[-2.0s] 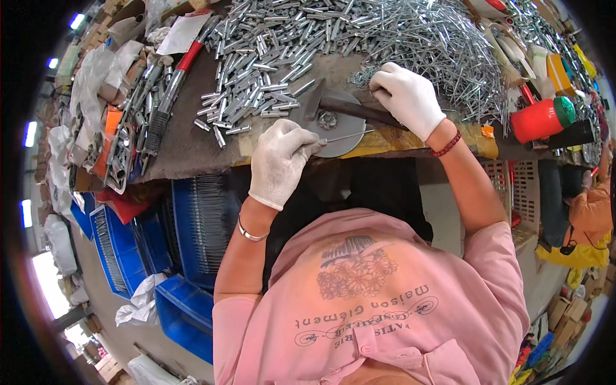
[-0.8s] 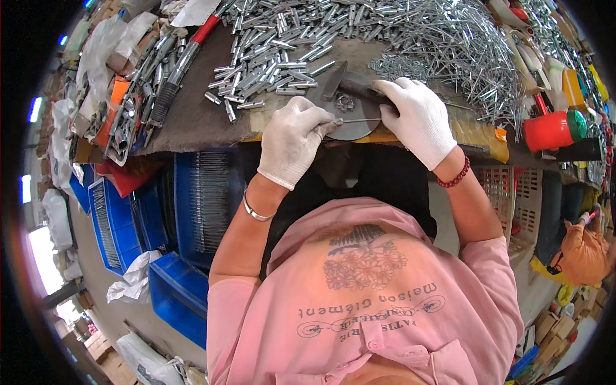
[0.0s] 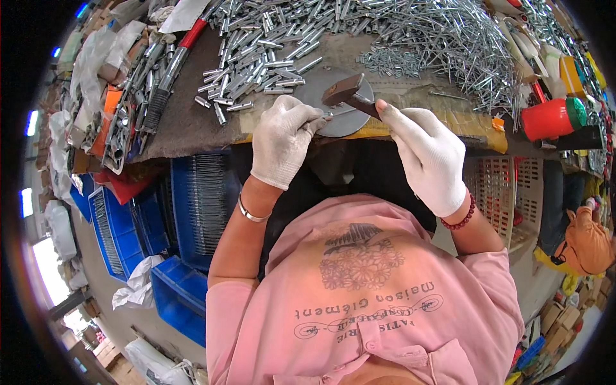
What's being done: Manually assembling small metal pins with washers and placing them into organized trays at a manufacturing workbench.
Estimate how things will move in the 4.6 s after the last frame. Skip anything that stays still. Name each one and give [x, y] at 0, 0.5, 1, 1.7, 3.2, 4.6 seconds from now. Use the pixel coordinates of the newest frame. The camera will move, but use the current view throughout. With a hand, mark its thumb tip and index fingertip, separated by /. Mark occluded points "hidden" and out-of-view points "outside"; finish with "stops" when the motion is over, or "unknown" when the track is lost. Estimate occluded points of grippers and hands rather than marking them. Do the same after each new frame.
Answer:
hammer with dark handle: [370, 106] [372, 95] [373, 89] [355, 92] stops
metal sleeve with thin pin: [335, 115] [340, 113] [340, 113] [336, 124] [218, 227] hidden
left hand: [320, 120]/[319, 114] [318, 122]/[325, 107] [320, 123]/[324, 113] [314, 129]/[312, 119] [213, 223]/[206, 225] [273, 122]/[270, 117]
right hand: [398, 131]/[378, 103] [404, 121]/[388, 90] [399, 110]/[385, 81] [378, 121]/[368, 99] [345, 174]/[330, 152] [439, 93]/[440, 91]

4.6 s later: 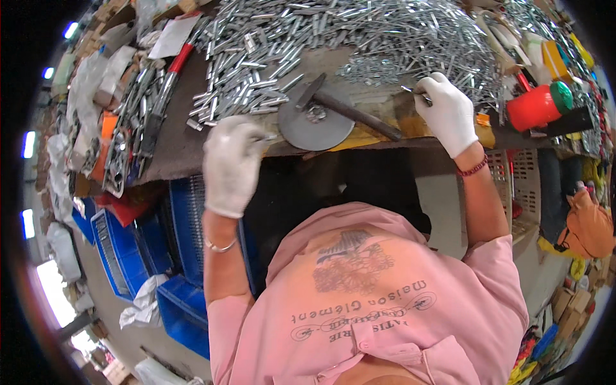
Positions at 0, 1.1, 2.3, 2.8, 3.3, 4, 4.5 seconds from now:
hammer with dark handle: [345, 110] [345, 110] [345, 110] [345, 110] [345, 110] [340, 116] [333, 131]
silver metal sleeve: [268, 137] [301, 135] [305, 135] [306, 133] [292, 136] [306, 132] [303, 135]
thin metal pin: [410, 91] [316, 134] [334, 129] hidden hidden [331, 129] [323, 133]
left hand: [258, 142]/[255, 138] [299, 139]/[295, 130] stops
right hand: [418, 96]/[419, 93] [338, 133]/[331, 131] [365, 91]/[362, 86] [318, 121]/[297, 103] [308, 133]/[284, 117] [373, 137]/[349, 108] [369, 146]/[344, 127]

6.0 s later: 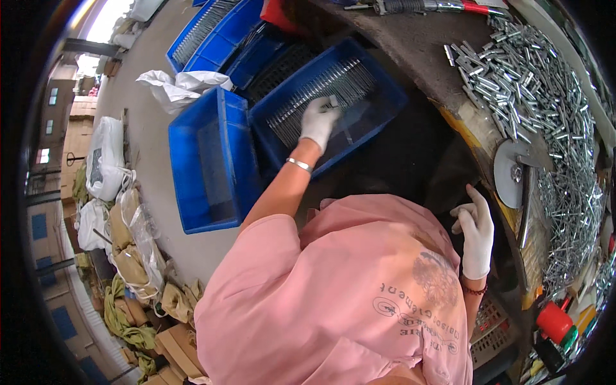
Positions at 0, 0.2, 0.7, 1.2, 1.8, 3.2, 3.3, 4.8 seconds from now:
silver metal sleeve: [333, 101] [282, 116] hidden hidden hidden hidden hidden hidden
thin metal pin: [342, 116] [293, 131] hidden hidden hidden hidden hidden hidden
thin metal pin: hidden hidden hidden hidden [551, 217] [496, 178] [500, 183] hidden
left hand: [340, 111]/[333, 101] [299, 117]/[292, 111] [290, 94]/[282, 92] [457, 93]/[459, 86] [493, 163]/[497, 161] stops
right hand: [464, 212]/[467, 187] [463, 210]/[463, 186] [455, 211]/[454, 190] [466, 226]/[467, 213] [549, 225]/[549, 225] [506, 192]/[508, 187] [508, 192]/[511, 187] [502, 179]/[505, 175]

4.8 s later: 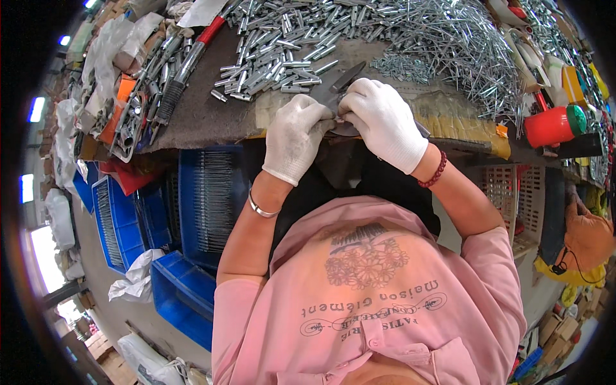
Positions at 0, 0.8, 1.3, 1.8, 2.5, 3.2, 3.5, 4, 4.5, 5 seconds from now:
hammer with dark handle: [354, 79] [379, 90] [376, 102] [380, 95] stops
silver metal sleeve: [336, 118] [337, 119] [336, 118] [333, 118] [266, 138] hidden hidden hidden hidden hidden
thin metal pin: hidden [367, 119] [362, 118] [353, 143] [293, 169] hidden hidden hidden hidden hidden
silver metal sleeve: hidden hidden hidden hidden hidden hidden hidden hidden [254, 87] [330, 114]
left hand: [329, 121]/[327, 117] [332, 121]/[328, 115] [332, 123]/[330, 117] [324, 125]/[321, 105] [275, 157]/[261, 142] [214, 214]/[209, 215] [183, 193]/[179, 194] [218, 104]/[207, 98] [244, 100]/[246, 85] [324, 118]/[328, 111]
right hand: [350, 116]/[348, 111] [400, 112]/[392, 85] [398, 130]/[384, 100] [365, 159]/[366, 147] [354, 178]/[340, 150] [357, 175]/[344, 159] [346, 180]/[334, 166] [364, 175]/[355, 158] [492, 121]/[498, 117] [503, 125]/[505, 122]

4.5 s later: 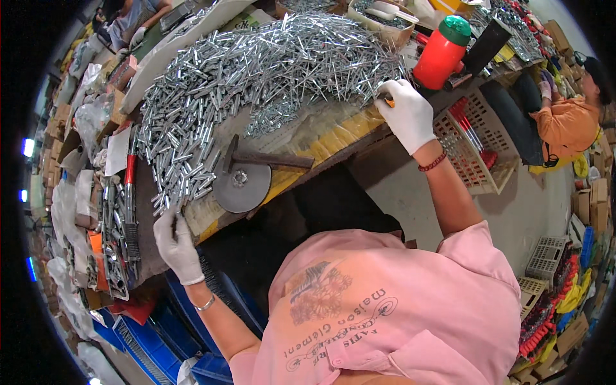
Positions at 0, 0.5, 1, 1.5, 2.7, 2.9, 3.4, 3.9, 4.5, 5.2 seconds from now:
hammer with dark handle: [264, 159] [264, 159] [264, 159] [264, 159] [264, 159] [264, 159] [264, 159] [264, 159] [264, 159] [263, 190]
silver metal sleeve: [179, 206] [236, 197] [240, 200] [245, 196] [244, 200] stops
thin metal pin: hidden [382, 91] [311, 112] [261, 187] [264, 184] [264, 184] [264, 182] hidden hidden hidden
left hand: [178, 220]/[172, 208] [235, 203]/[233, 197] [238, 209]/[234, 203] [244, 203]/[240, 199] stops
right hand: [379, 99]/[382, 91] [387, 97]/[386, 93] [315, 120]/[316, 115] [274, 180]/[273, 179] [292, 131]/[288, 126] [303, 114]/[301, 110] [287, 123]/[284, 119] [244, 183]/[220, 178] [255, 192]/[228, 184] [300, 189]/[270, 181]

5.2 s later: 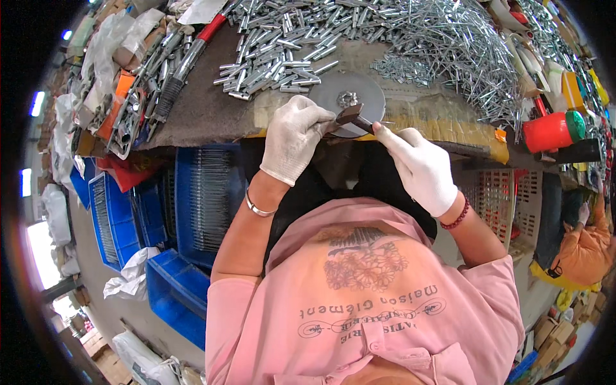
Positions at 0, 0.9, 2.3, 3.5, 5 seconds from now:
hammer with dark handle: [368, 126] [373, 98] stops
silver metal sleeve: hidden hidden hidden [326, 117] [319, 106]
thin metal pin: hidden hidden hidden [468, 88] [340, 104]
left hand: [330, 125]/[329, 117] [332, 145]/[317, 119] [180, 185]/[177, 186] [319, 124]/[319, 116] [308, 120]/[310, 107]
right hand: [398, 149]/[380, 124] [349, 172]/[348, 163] [350, 179]/[341, 166] [471, 90]/[474, 90] [352, 122]/[352, 118]

